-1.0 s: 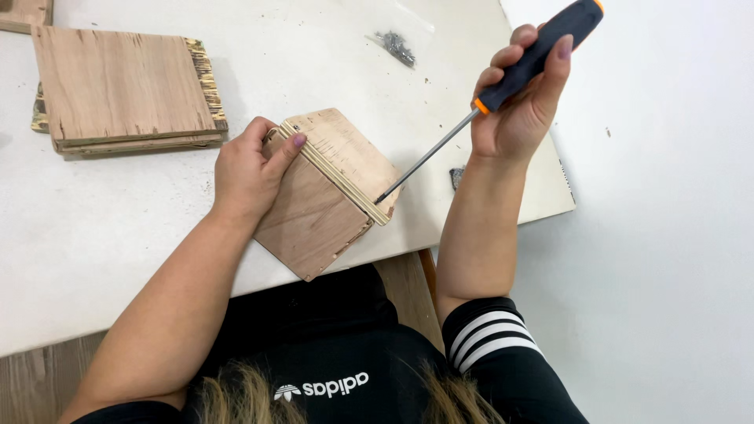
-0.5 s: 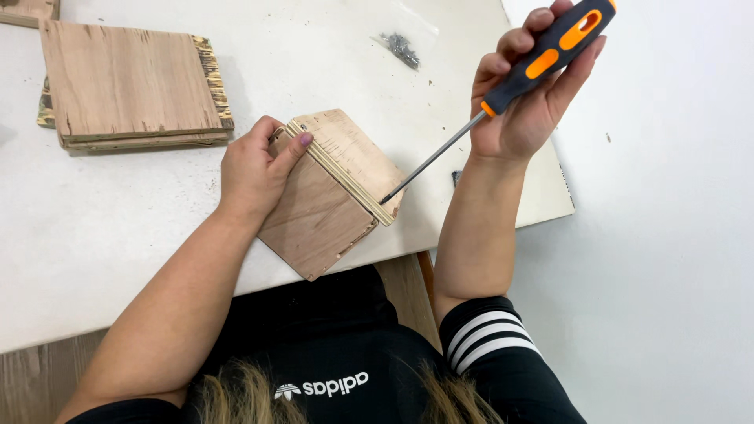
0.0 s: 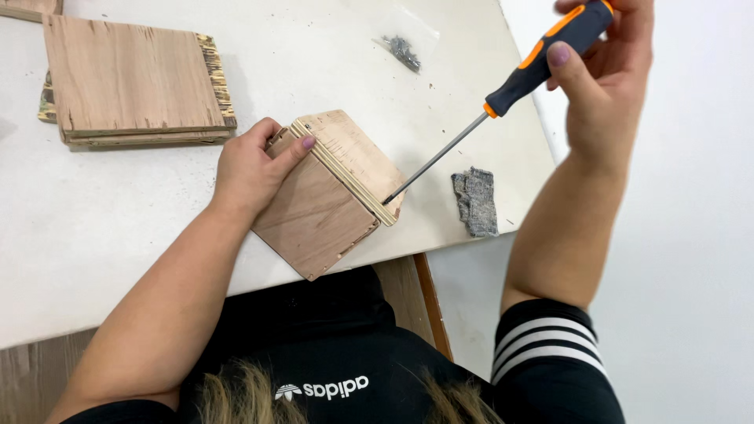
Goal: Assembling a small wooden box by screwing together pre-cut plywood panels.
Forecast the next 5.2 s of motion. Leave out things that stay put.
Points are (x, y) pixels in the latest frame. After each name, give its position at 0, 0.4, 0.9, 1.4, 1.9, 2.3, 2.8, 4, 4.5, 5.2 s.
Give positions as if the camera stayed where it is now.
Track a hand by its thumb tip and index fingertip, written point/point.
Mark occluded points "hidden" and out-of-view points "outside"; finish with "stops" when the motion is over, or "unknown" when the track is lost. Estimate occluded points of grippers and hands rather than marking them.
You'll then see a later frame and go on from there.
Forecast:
black and orange screwdriver: (495, 106) (506, 121) (517, 141) (526, 139) (520, 140) (514, 136) (514, 138) (515, 140) (510, 129) (506, 127)
partly assembled plywood box: (329, 193) (325, 186) (318, 188) stops
left hand: (312, 139)/(277, 156) (361, 153)/(344, 107) (379, 228)/(381, 196) (375, 227)/(378, 199) stops
right hand: (555, 41)/(590, 2) (542, 107)/(557, 60) (540, 138)/(582, 90) (579, 124)/(578, 101) (572, 130)/(568, 103) (570, 131)/(571, 82) (576, 88)/(573, 93) (597, 51)/(593, 88) (591, 28)/(632, 83) (579, 39)/(620, 87)

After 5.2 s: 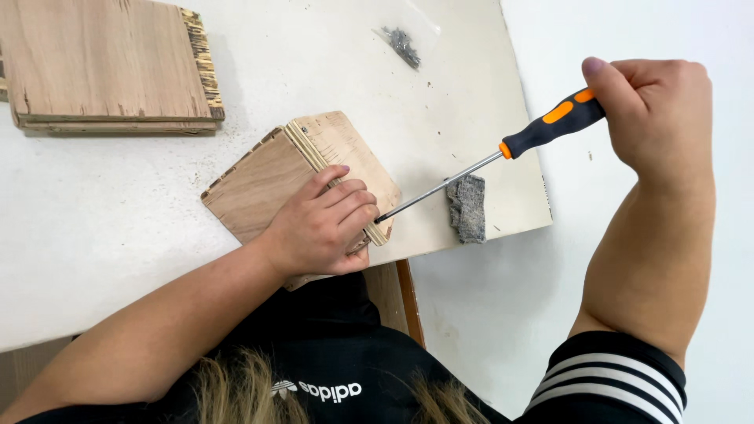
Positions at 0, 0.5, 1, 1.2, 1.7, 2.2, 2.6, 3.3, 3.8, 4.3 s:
black and orange screwdriver: (510, 147) (511, 152) (515, 151) (512, 152) (511, 147) (513, 149) (514, 156) (459, 155) (418, 159) (449, 171)
partly assembled plywood box: (306, 197) (306, 196) (305, 197) (305, 196) (304, 195) (303, 195) (302, 195) (317, 193) (322, 201) (334, 212)
left hand: (365, 239)/(372, 215) (365, 238)/(372, 215) (368, 239)/(372, 213) (365, 238)/(372, 213) (365, 237)/(371, 211) (368, 234)/(371, 209) (366, 233)/(370, 210) (338, 192)/(304, 124) (277, 140)/(264, 165) (224, 133)/(250, 172)
right hand: (593, 66)/(629, 120) (597, 90)/(595, 106) (610, 111)/(610, 79) (610, 54)/(631, 120) (606, 91)/(600, 91) (600, 120)/(597, 89) (600, 86)/(618, 126) (511, 171)/(498, 177) (432, 195)/(453, 180) (385, 227)/(386, 202)

